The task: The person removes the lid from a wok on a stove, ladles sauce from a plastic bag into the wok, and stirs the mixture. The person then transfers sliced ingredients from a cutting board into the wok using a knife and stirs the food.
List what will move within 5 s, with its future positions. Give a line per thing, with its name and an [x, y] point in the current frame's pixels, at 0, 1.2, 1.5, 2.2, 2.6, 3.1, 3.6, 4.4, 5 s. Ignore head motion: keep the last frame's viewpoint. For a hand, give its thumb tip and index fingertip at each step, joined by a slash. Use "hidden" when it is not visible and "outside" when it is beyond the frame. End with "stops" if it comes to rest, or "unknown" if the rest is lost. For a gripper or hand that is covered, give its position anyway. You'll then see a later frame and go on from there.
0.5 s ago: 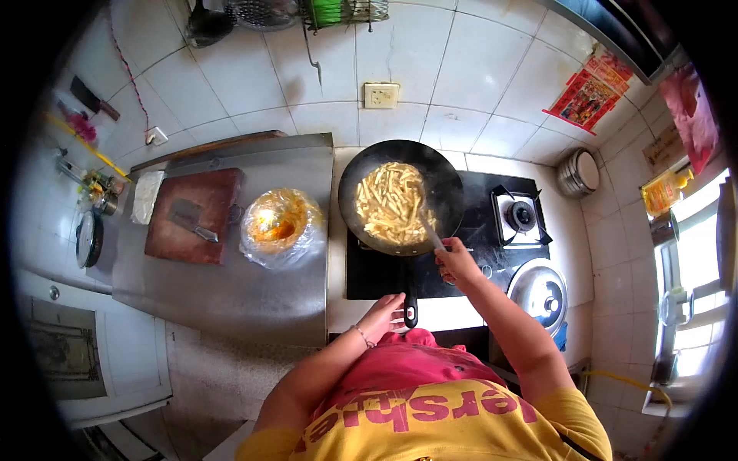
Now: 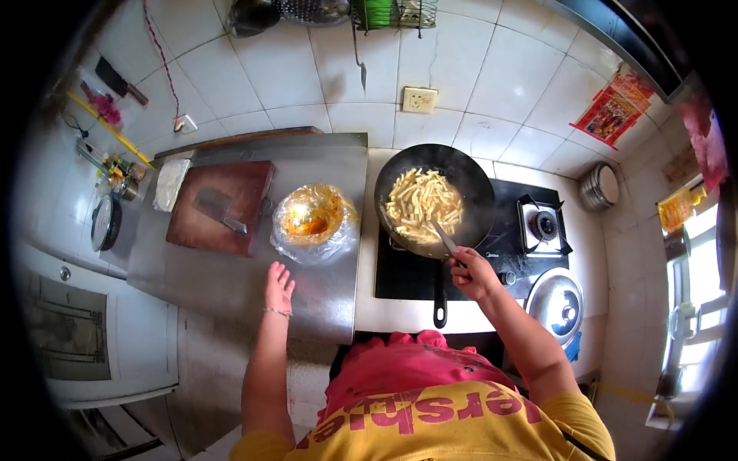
metal ladle: [437, 228] [350, 207] [341, 217] [481, 209] [419, 224] [411, 196] [361, 198] [420, 216] [375, 194]
left hand: [269, 262]/[275, 259] [272, 300]/[283, 298] [262, 315]/[271, 313] [286, 304]/[295, 302] [388, 299]/[391, 293] [454, 294]/[451, 297] stops
right hand: [458, 252]/[457, 249] [371, 241]/[375, 239] [358, 244]/[364, 231] [484, 250]/[491, 242] [432, 253]/[435, 253] [439, 236]/[442, 234] [397, 237]/[399, 218] [443, 242]/[444, 241] [415, 229]/[415, 224]

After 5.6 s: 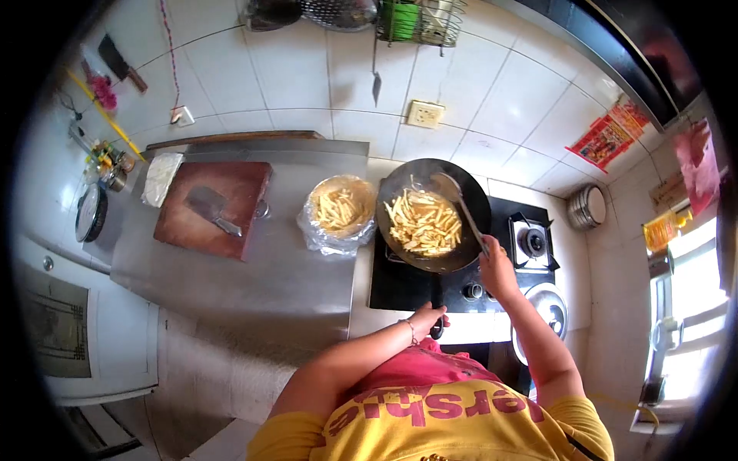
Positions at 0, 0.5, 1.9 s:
metal ladle: [460, 202] [431, 250] [446, 190]
right hand: [484, 257]/[486, 239] [450, 279]/[447, 271] [468, 231]/[467, 211]

